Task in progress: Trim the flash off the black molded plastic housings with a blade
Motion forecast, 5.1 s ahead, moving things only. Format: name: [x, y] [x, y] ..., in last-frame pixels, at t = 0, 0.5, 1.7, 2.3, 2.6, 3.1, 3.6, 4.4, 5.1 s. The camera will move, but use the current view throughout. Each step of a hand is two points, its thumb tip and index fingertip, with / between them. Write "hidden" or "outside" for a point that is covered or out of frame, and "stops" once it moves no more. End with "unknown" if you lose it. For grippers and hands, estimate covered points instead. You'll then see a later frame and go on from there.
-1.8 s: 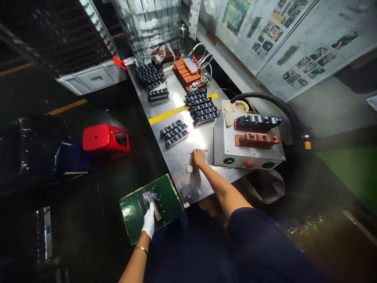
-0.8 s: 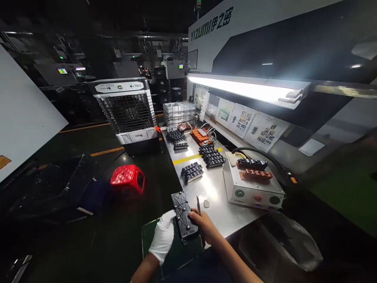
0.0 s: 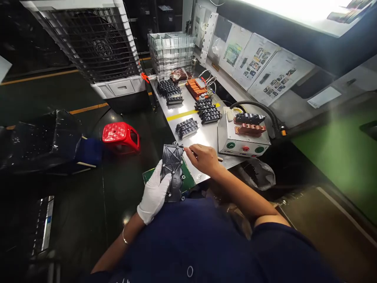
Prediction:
black molded plastic housing: [173, 171] [172, 174] [169, 176] [167, 176] [168, 178] [165, 175] [165, 175] [171, 173] hidden
slim trimming blade: [200, 153] [198, 151] [200, 163] [200, 164] [201, 165] [196, 170] [194, 171] [204, 163] [176, 182]
left hand: [169, 175]/[162, 159] [169, 177]/[163, 161] [167, 178]/[159, 161] [165, 180]/[156, 163] [166, 181]/[157, 164] [163, 180]/[153, 163] [163, 180]/[153, 163] [141, 172]/[137, 161] unknown
right hand: [185, 149]/[191, 155] [185, 149]/[193, 155] [184, 164]/[197, 166] [183, 165]/[197, 169] [185, 165]/[198, 170] [182, 168]/[195, 176] [180, 169]/[192, 176] [186, 164]/[186, 160] [172, 183]/[170, 181]

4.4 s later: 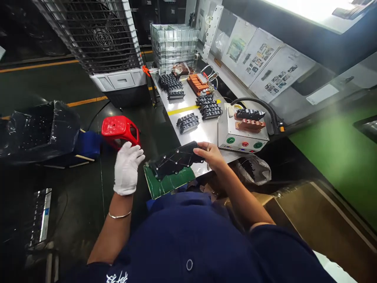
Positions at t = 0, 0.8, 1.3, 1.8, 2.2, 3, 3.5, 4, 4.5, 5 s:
black molded plastic housing: [176, 160] hidden hidden [172, 155] [160, 144] [153, 146] [161, 155] [169, 163] [177, 172] [173, 187]
slim trimming blade: [208, 152] [181, 169] [192, 165] [207, 160] [193, 156] [193, 163] [201, 160] [199, 164] [210, 155] [212, 158]
right hand: [191, 152]/[190, 150] [177, 169]/[174, 168] [186, 162]/[184, 162] [192, 163]/[190, 154] [191, 156]/[189, 155] [193, 163]/[190, 164] [196, 159]/[193, 162] [195, 165]/[193, 167] [205, 152]/[203, 155] [205, 165]/[203, 163]

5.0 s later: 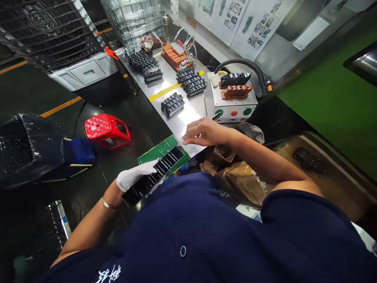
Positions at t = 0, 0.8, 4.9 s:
black molded plastic housing: [154, 175] [154, 178] [242, 89]
left hand: [157, 171]/[164, 174] [157, 171]/[163, 174] [260, 88]/[254, 88]

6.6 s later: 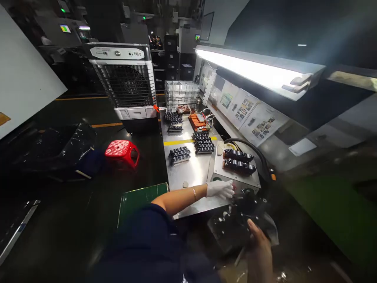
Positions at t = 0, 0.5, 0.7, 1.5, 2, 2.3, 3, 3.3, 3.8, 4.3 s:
black molded plastic housing: [242, 222] [181, 198] [165, 190] [141, 197] [148, 200] [147, 201] [149, 194] [150, 192] [153, 191] [155, 193]
slim trimming blade: [242, 254] [195, 207] [179, 197] [168, 195] [174, 196] [174, 199] [173, 196] [172, 195] [171, 197] [176, 201]
left hand: [233, 181]/[231, 184] [185, 189]/[185, 183] [167, 184]/[168, 177] [145, 191]/[153, 196] [150, 193]/[156, 198] [151, 195]/[156, 199] [152, 189]/[159, 187] [152, 188]/[159, 182] [153, 189]/[158, 182] [155, 191]/[160, 182]
right hand: [241, 223]/[241, 221] [183, 204]/[184, 200] [165, 197]/[168, 193] [149, 206]/[166, 204] [156, 206]/[170, 205] [156, 211]/[172, 209] [158, 199]/[172, 203] [159, 197]/[172, 205] [163, 196]/[172, 203] [162, 200]/[174, 209]

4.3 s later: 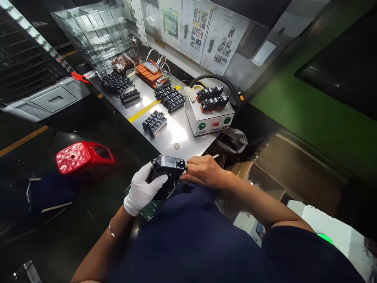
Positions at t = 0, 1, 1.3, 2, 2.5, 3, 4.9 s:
black molded plastic housing: [167, 175] [156, 159] [165, 170] [168, 170] [173, 176] [167, 173] [161, 193]
slim trimming blade: [193, 167] [184, 162] [185, 155] [193, 160] [189, 163] [189, 186] [168, 192]
right hand: [182, 177]/[194, 175] [176, 158]/[179, 163] [185, 156]/[176, 158] [192, 158]/[192, 164] [188, 164]/[188, 169] [185, 203]/[199, 193] [164, 195]/[166, 195]

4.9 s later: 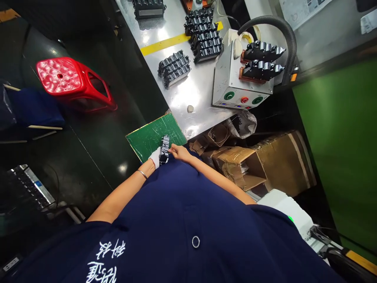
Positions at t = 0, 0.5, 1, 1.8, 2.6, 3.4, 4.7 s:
black molded plastic housing: [165, 149] [165, 150] [177, 120] [190, 119] [187, 121] [184, 124] [189, 126]
slim trimming blade: [172, 150] [174, 143] [224, 129] [217, 144] [212, 135] [222, 126] [229, 134]
left hand: [164, 145]/[167, 146] [167, 142]/[172, 144] [151, 111]/[173, 117] [210, 127]/[200, 116] [186, 111]/[196, 116] [182, 116]/[189, 112] [189, 121]/[198, 115]
right hand: [168, 151]/[170, 153] [170, 143]/[174, 145] [203, 135]/[203, 122] [219, 146]/[214, 146] [214, 134]/[207, 134] [218, 127]/[218, 129] [214, 138]/[217, 139]

